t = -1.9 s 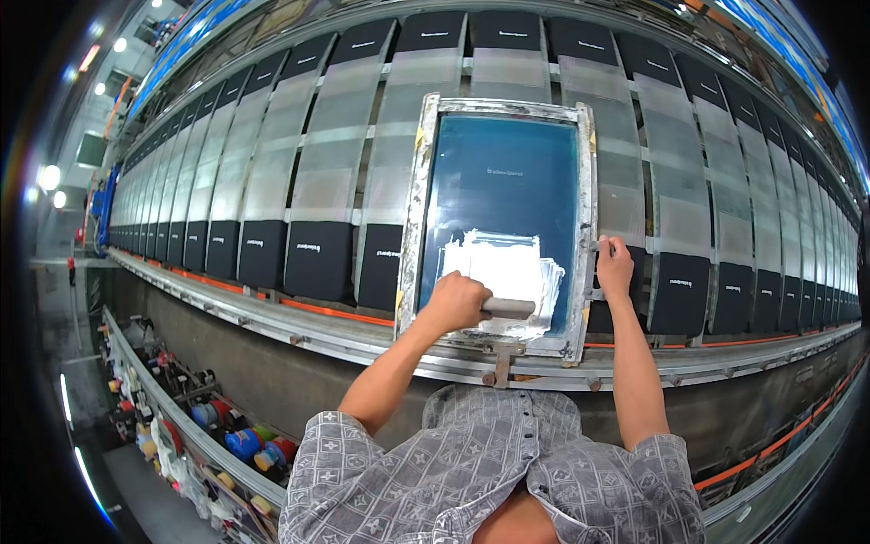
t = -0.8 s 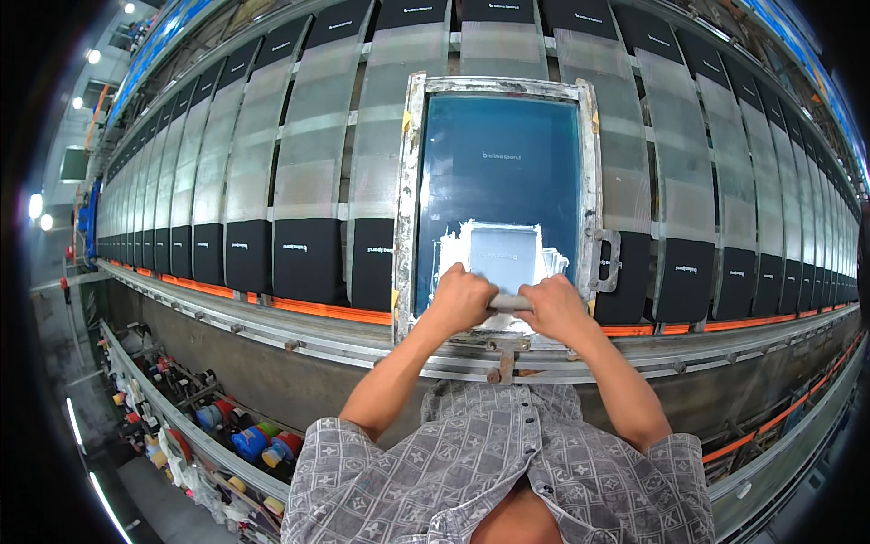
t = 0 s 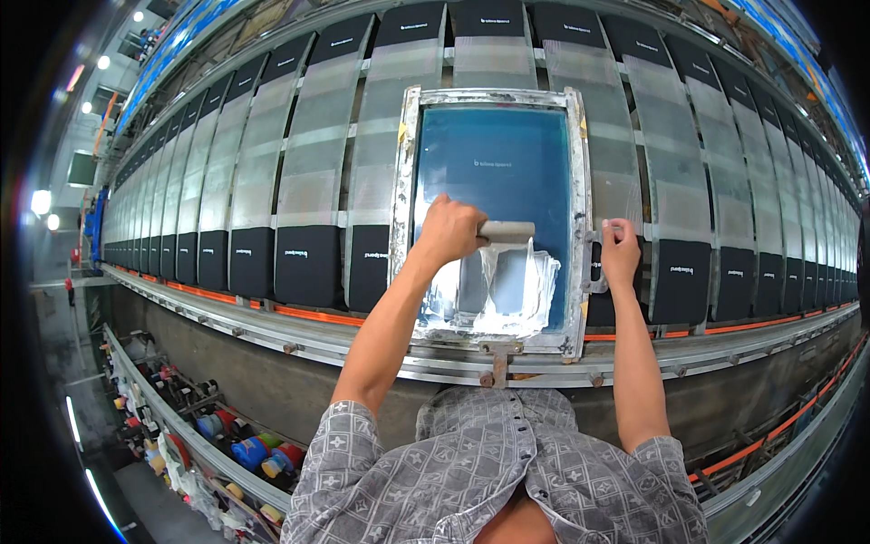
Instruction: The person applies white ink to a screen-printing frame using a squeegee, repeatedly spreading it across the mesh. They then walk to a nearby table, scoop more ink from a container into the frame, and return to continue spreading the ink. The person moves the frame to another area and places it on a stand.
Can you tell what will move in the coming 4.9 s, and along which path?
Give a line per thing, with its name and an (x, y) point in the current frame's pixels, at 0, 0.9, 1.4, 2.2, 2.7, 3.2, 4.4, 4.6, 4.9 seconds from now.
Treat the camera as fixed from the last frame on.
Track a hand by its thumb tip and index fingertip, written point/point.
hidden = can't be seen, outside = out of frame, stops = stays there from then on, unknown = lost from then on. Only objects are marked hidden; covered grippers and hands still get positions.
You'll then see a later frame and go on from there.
screen-printing frame with blue mesh: (492, 222) (390, 210) (396, 207) (367, 194) (364, 194) (364, 196) (371, 194) stops
gray ink squeegee: (498, 234) (386, 299) (368, 304) (343, 305) (339, 306) (339, 308) (344, 308) stops
left hand: (483, 241)/(478, 234) (368, 298)/(371, 297) (357, 309)/(359, 295) (343, 304)/(339, 295) (341, 305)/(337, 294) (340, 305)/(335, 296) (348, 304)/(337, 295) stops
right hand: (604, 220)/(609, 223) (494, 216)/(504, 221) (627, 351)/(633, 344) (628, 389)/(630, 378) (627, 390)/(629, 380) (627, 390)/(629, 380) (630, 391)/(635, 381) stops

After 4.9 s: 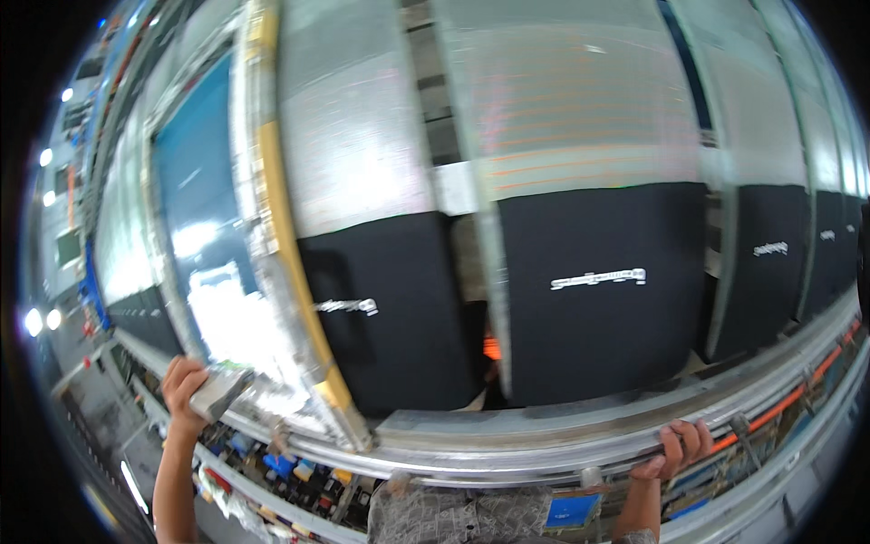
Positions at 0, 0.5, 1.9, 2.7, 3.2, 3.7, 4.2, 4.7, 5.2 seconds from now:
screen-printing frame with blue mesh: (211, 224) (217, 256) (204, 252) (204, 252) (204, 252) (204, 252) (208, 257) (169, 266) (194, 253)
gray ink squeegee: (220, 390) (239, 391) (221, 272) (231, 313) (206, 248) (248, 369) (236, 379) (193, 358) (175, 326)
left hand: (221, 386)/(204, 377) (215, 391)/(221, 376) (220, 295)/(212, 282) (232, 324)/(225, 314) (204, 268)/(199, 253) (243, 371)/(237, 359) (227, 374)/(219, 369) (192, 362)/(183, 355) (175, 333)/(167, 327)
right hand: (657, 464)/(665, 436) (675, 434)/(672, 417) (233, 286)/(233, 266) (240, 324)/(237, 311) (216, 266)/(216, 241) (256, 384)/(257, 354) (311, 197)/(349, 206) (208, 256)/(229, 256) (220, 254)/(242, 258)

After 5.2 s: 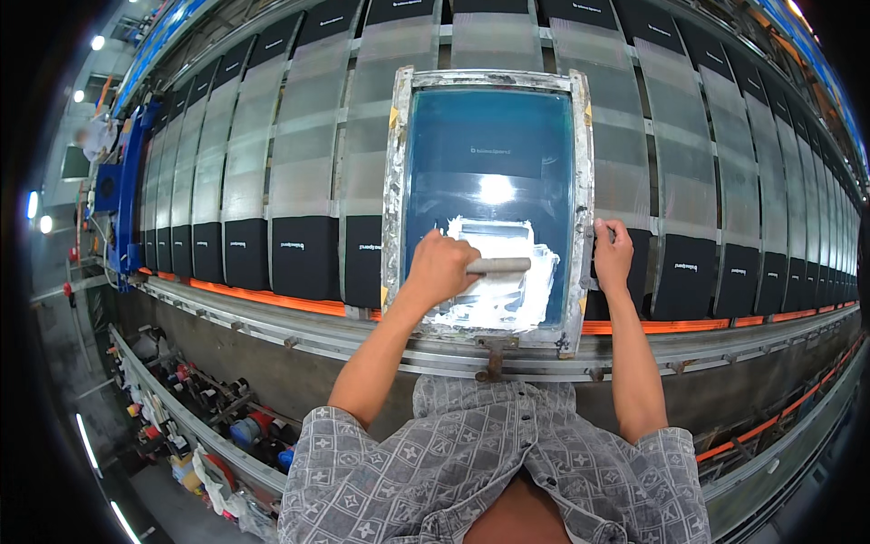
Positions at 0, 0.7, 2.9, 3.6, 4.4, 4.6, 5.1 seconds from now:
screen-printing frame with blue mesh: (491, 208) (490, 205) (488, 211) (512, 184) (407, 191) (273, 309) (234, 463)
gray ink squeegee: (495, 267) (498, 292) (495, 231) (493, 277) (369, 315) (336, 369) (295, 492)
left hand: (477, 275)/(471, 267) (486, 294)/(478, 291) (480, 244)/(477, 234) (490, 293)/(475, 282) (357, 331)/(364, 309) (330, 386)/(336, 359) (294, 504)/(282, 484)
right hand: (600, 222)/(602, 231) (511, 300)/(514, 288) (607, 221)/(609, 227) (655, 200)/(654, 204) (646, 176)/(647, 190) (349, 347)/(361, 314) (147, 338)/(140, 313)

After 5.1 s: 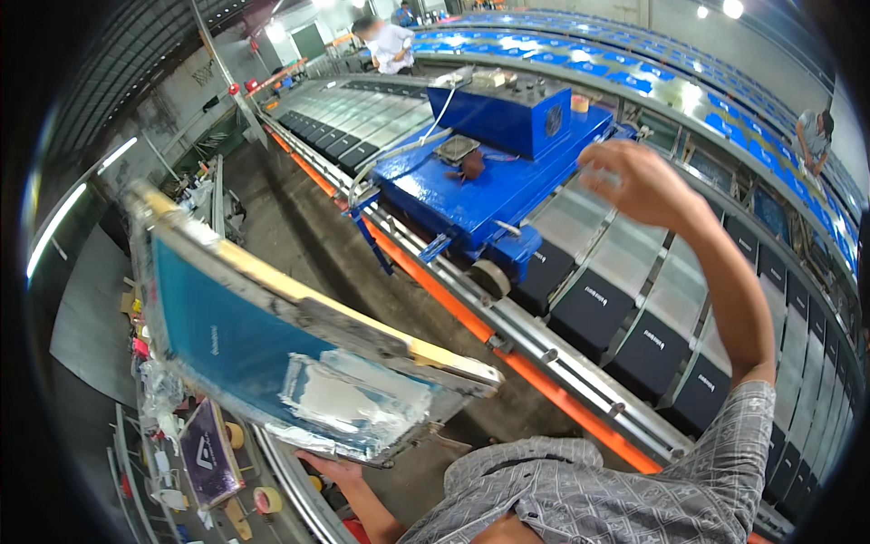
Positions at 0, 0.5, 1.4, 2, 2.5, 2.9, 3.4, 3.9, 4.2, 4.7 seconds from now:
screen-printing frame with blue mesh: (279, 356) (227, 319) hidden hidden hidden hidden hidden (259, 284) (285, 264) (454, 240)
gray ink squeegee: (315, 443) (266, 385) hidden hidden hidden hidden hidden (295, 350) (302, 334) (360, 285)
left hand: (302, 453)/(304, 424) (256, 388)/(266, 363) unknown
right hand: (588, 180)/(587, 163) (601, 96)/(602, 91) (585, 78)/(597, 97) (615, 90)/(628, 107) (659, 99)/(666, 106) (705, 131)/(707, 148) (722, 144)/(728, 155) (754, 167)/(762, 175) (709, 151)/(708, 141) (528, 241)/(536, 239)

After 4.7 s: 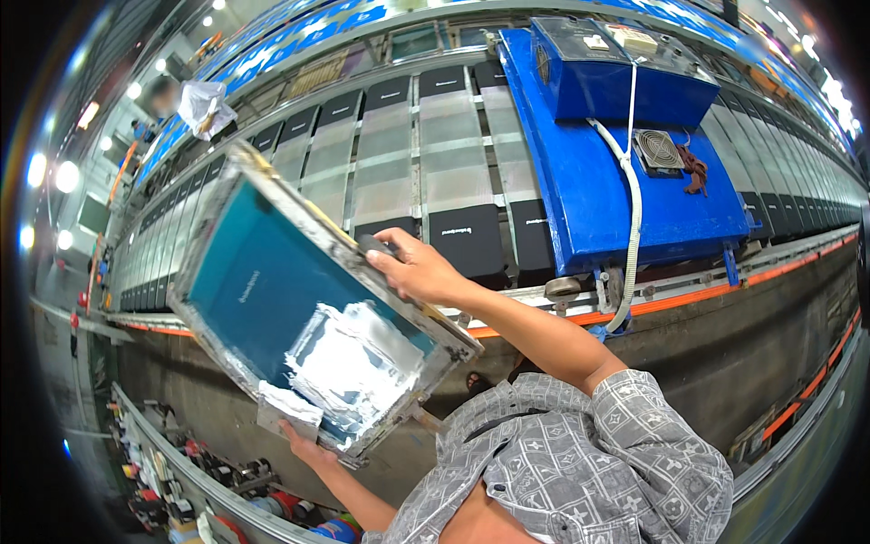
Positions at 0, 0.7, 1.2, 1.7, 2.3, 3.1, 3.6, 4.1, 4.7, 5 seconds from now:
screen-printing frame with blue mesh: (313, 310) (365, 229) (349, 246) (350, 240) (353, 240) (361, 242) (431, 207) (425, 204) stops
gray ink squeegee: (288, 412) (282, 307) (256, 330) (259, 320) (264, 320) (270, 324) (353, 282) (358, 273) (344, 290) (336, 290)
left hand: (280, 421)/(294, 408) (273, 312)/(281, 312) (248, 322)/(256, 329) (251, 314)/(259, 318) (254, 312)/(259, 317) (258, 317)/(270, 323) (330, 281)/(346, 275) (360, 283)/(350, 281) (350, 291)/(336, 302) (344, 292)/(334, 299)
right hand: (371, 261)/(377, 246) (437, 218)/(450, 218) (423, 245)/(429, 238) (419, 243)/(425, 238) (420, 243)/(426, 240) (419, 233)/(428, 231) (533, 201)/(536, 200) (513, 210)/(517, 208) (489, 213)/(498, 204) (491, 210)/(495, 206)

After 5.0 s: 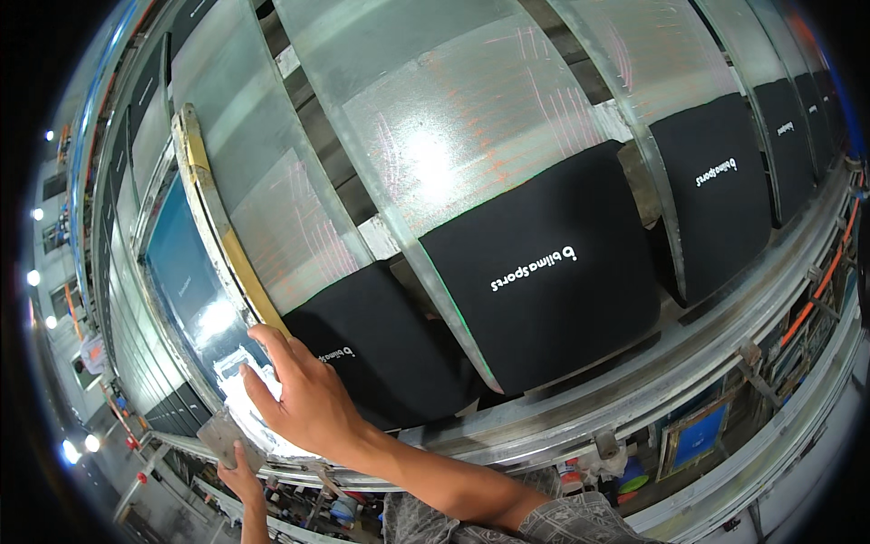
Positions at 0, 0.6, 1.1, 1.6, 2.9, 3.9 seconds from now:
gray ink squeegee: (228, 441) (228, 445) (228, 443) (226, 441) hidden (228, 416)
left hand: (235, 443)/(235, 443) (235, 445)/(235, 446) (235, 444)/(236, 447) (234, 443)/(235, 445) (250, 402)/(237, 395) (246, 428)/(238, 420)
right hand: (250, 371)/(260, 331) (249, 371)/(257, 329) (248, 371)/(258, 332) (247, 370)/(256, 331) (240, 365)/(248, 336) (267, 338)/(279, 304)

